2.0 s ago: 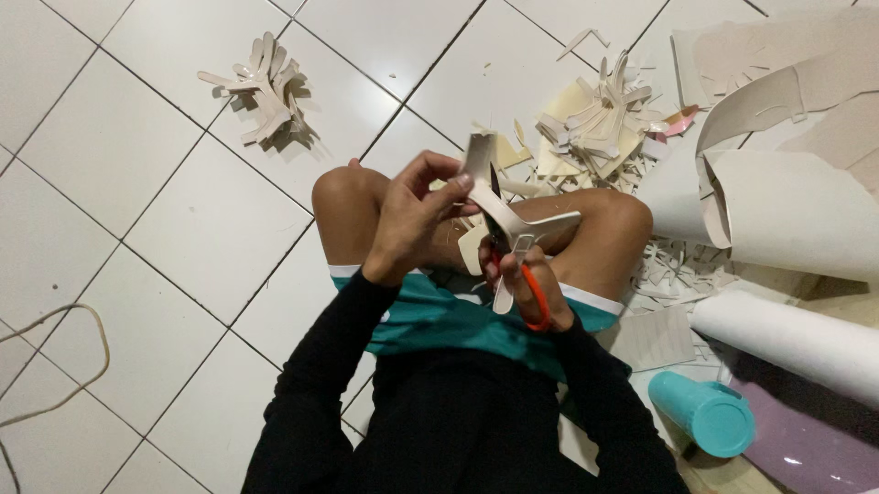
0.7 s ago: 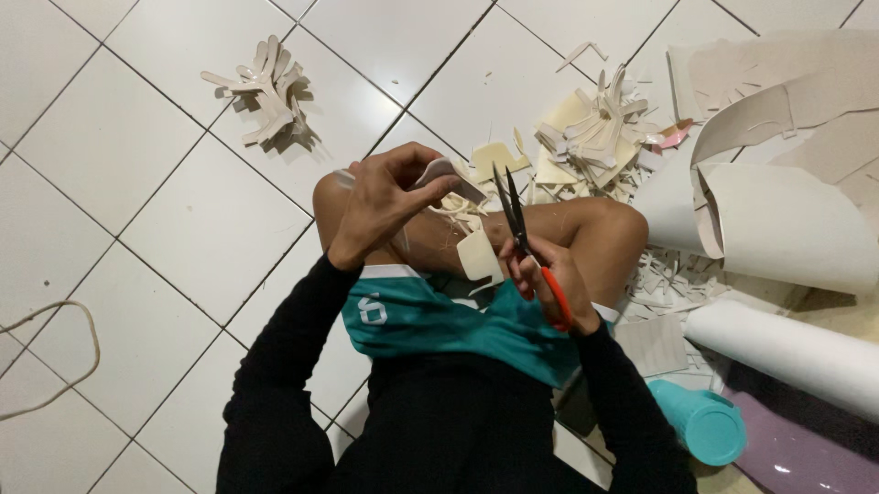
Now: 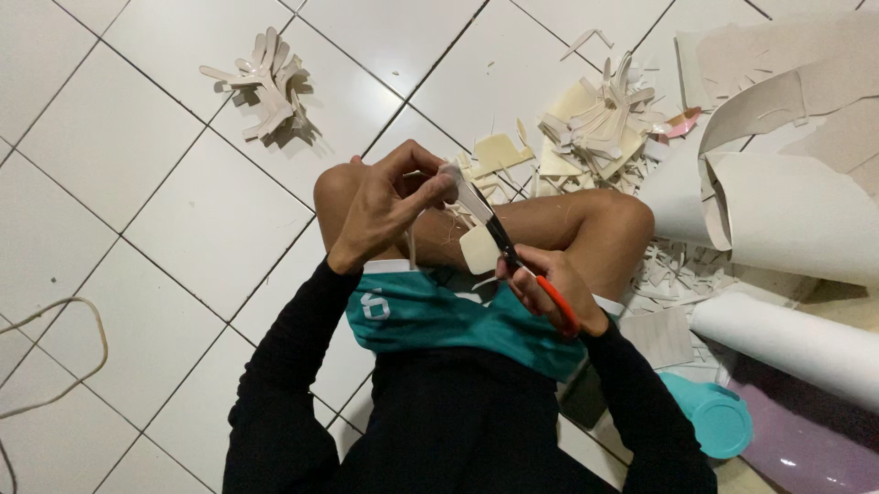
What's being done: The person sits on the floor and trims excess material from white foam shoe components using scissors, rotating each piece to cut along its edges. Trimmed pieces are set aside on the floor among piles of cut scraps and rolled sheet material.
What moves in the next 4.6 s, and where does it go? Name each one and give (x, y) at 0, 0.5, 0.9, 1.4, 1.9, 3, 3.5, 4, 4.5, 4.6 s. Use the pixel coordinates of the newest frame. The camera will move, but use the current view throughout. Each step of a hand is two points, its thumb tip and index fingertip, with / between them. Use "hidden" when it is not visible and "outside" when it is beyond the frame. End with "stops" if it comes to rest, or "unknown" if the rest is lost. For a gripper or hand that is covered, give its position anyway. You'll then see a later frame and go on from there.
orange-handled scissors: (514, 261) (525, 252) (468, 213) (433, 225) (415, 215) (603, 248) (599, 245) (555, 242) (631, 203) (646, 198)
white branched foam shoe piece: (442, 185) (458, 204) (368, 161) (257, 80) (266, 90) stops
white branched foam shoe piece: hidden hidden hidden hidden hidden hidden (593, 121) (547, 181) (547, 193) (547, 181)
left hand: (449, 184)/(445, 175) (463, 200)/(459, 193) (416, 209)/(428, 202) (300, 106)/(302, 108) (313, 107)/(318, 92) (618, 151)/(626, 149) (618, 134)/(616, 126) (537, 163)/(540, 156) (520, 177)/(529, 157) (491, 163)/(483, 141)
right hand: (515, 272)/(508, 282) (530, 258)/(509, 272) (441, 231)/(448, 219) (405, 232)/(415, 226) (396, 221)/(407, 212) (593, 241)/(584, 242) (589, 236)/(578, 237) (577, 244)/(532, 250) (582, 203)/(604, 194) (597, 194)/(620, 181)

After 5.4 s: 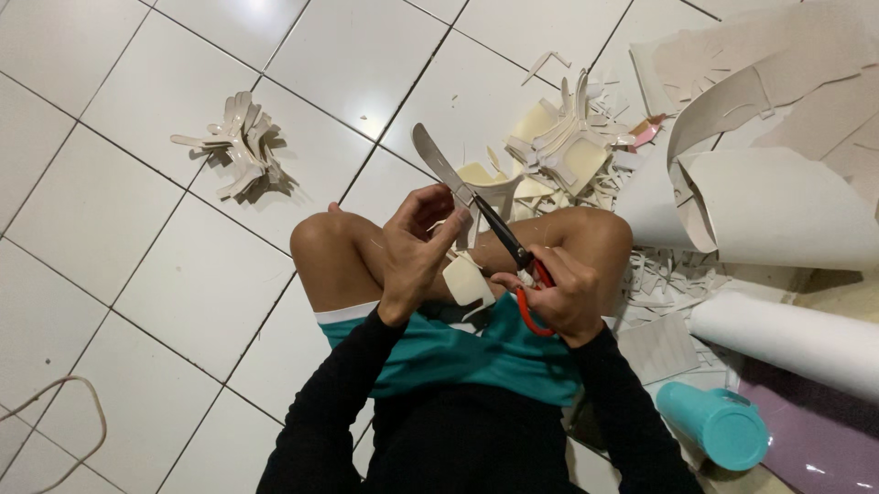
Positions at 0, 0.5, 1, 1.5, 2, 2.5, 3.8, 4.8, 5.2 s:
orange-handled scissors: (525, 261) (556, 224) (536, 232) (524, 275) (531, 270) (539, 227) (525, 269) (487, 274) (490, 274)
white branched foam shoe piece: (474, 199) (497, 183) (476, 191) (447, 166) (451, 174) (507, 218) (485, 234) (381, 198) (380, 203)
left hand: (462, 216)/(455, 190) (480, 246)/(484, 231) (483, 216)/(478, 206) (451, 191)/(446, 186) (449, 205)/(447, 197) (505, 234)/(490, 209) (475, 208)/(467, 196) (419, 199)/(404, 189) (423, 204)/(407, 190)
right hand: (495, 281)/(528, 250) (521, 243)/(531, 223) (497, 238)/(513, 225) (509, 284)/(503, 272) (526, 275)/(513, 283) (512, 213)/(533, 199) (531, 280)/(507, 291) (495, 277)/(474, 289) (494, 280)/(482, 298)

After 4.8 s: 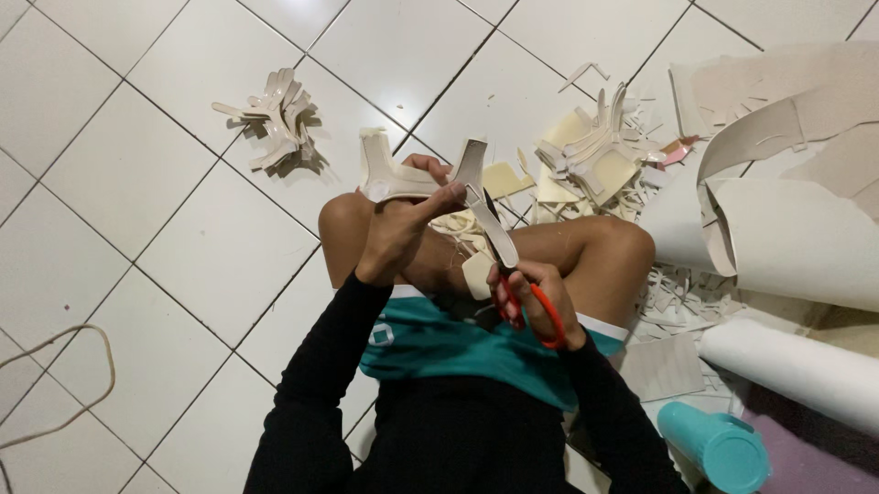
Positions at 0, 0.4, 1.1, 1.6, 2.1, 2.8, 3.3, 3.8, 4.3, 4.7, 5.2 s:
orange-handled scissors: (511, 270) (514, 271) (520, 255) (521, 267) (509, 281) (503, 280) (501, 264) (501, 268) (502, 272) (507, 261) (513, 259)
white branched foam shoe piece: (419, 184) (418, 188) (458, 215) (426, 177) (468, 174) (465, 179) (476, 194) (472, 200) (471, 210) (499, 228) (500, 225)
left hand: (456, 188)/(442, 177) (460, 193)/(445, 179) (476, 216)/(483, 194) (450, 211)/(477, 195) (456, 217)/(443, 185) (452, 206)/(461, 176) (477, 229)/(469, 181) (456, 189)/(458, 167) (456, 187)/(457, 158) (475, 208)/(468, 203) (472, 210)/(472, 203)
right hand: (520, 274)/(495, 284) (519, 277)/(502, 294) (519, 256)/(506, 277) (530, 276)/(508, 290) (512, 289)/(497, 293) (505, 290)/(498, 304) (511, 269)/(485, 280) (506, 275)/(489, 290) (506, 276)/(497, 299) (513, 267)/(483, 259) (518, 262)/(496, 263)

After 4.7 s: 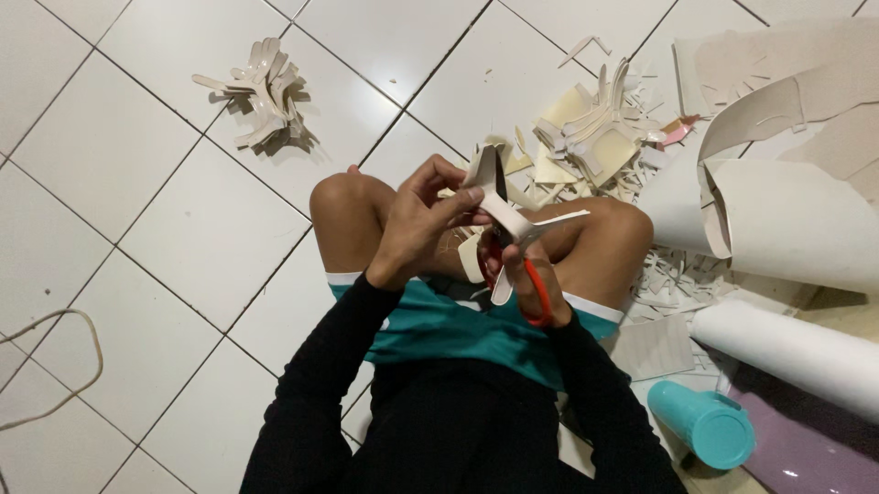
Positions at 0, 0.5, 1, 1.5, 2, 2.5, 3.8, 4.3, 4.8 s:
orange-handled scissors: (507, 244) (511, 241) (514, 245) (513, 256) (514, 267) (507, 268) (446, 245) (417, 242) (563, 239)
white branched foam shoe piece: (500, 210) (501, 207) (437, 204) (436, 183) (436, 193) (444, 197) (257, 88) (262, 94) (262, 94)
left hand: (474, 190)/(466, 184) (470, 191)/(470, 183) (450, 172)/(438, 177) (457, 196)/(447, 174) (456, 210)/(438, 187) (446, 193)/(442, 186) (302, 112)/(306, 115) (317, 117)/(315, 104) (413, 163)/(408, 152)
right hand: (514, 251)/(481, 242) (517, 245)/(494, 245) (519, 254)/(498, 261) (514, 272)/(504, 270) (524, 282)/(506, 289) (516, 280)/(499, 286) (436, 243)/(438, 263) (403, 245)/(411, 260) (549, 235)/(544, 245)

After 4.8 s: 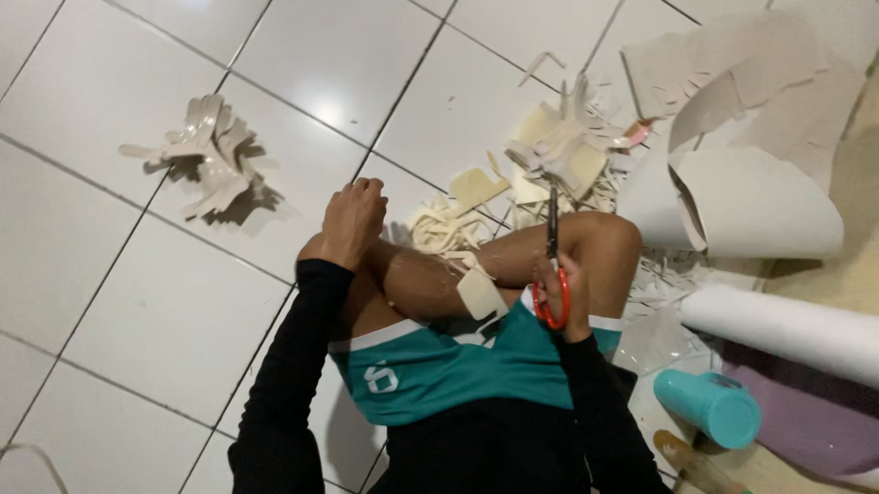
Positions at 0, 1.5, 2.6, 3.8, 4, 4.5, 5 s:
orange-handled scissors: (554, 258) (569, 270) (662, 223) (605, 239) (589, 258) (618, 238) (557, 287)
white shoe piece with yellowish foam backing: hidden (570, 219) (570, 211) (549, 193) (543, 216) (555, 204) (496, 178)
left hand: (385, 202)/(378, 192) (551, 206)/(555, 190) (531, 225)/(525, 191) (553, 261)/(556, 239) (561, 232)/(547, 222) (551, 237)/(553, 239) (503, 199)/(503, 204)
right hand: (540, 257)/(535, 266) (599, 272)/(541, 280) (622, 211)/(647, 197) (563, 245)/(578, 231) (553, 253)/(574, 240) (572, 241)/(586, 230) (553, 295)/(538, 294)

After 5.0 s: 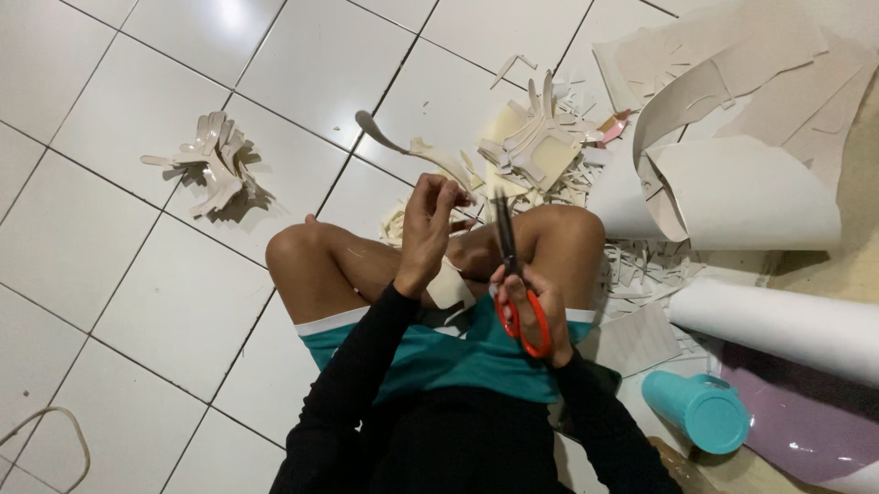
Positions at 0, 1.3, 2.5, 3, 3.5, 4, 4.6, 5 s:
orange-handled scissors: (512, 272) (523, 223) (526, 221) (525, 228) (525, 244) (505, 278) (534, 243) (498, 236)
white shoe piece with yellowish foam backing: (446, 167) (468, 202) (474, 225) (472, 246) (485, 243) (450, 241) (476, 221) (387, 184)
left hand: (453, 187)/(457, 192) (468, 221)/(469, 219) (486, 241)/(465, 220) (474, 224)/(463, 214) (483, 227)/(480, 211) (450, 201)/(445, 193) (438, 207)/(429, 203) (420, 194)/(423, 185)
right hand: (505, 278)/(497, 280) (483, 228)/(500, 220) (494, 219)/(513, 210) (487, 231)/(506, 218) (489, 239)/(509, 226) (521, 279)/(489, 286) (497, 249)/(516, 231) (470, 242)/(489, 220)

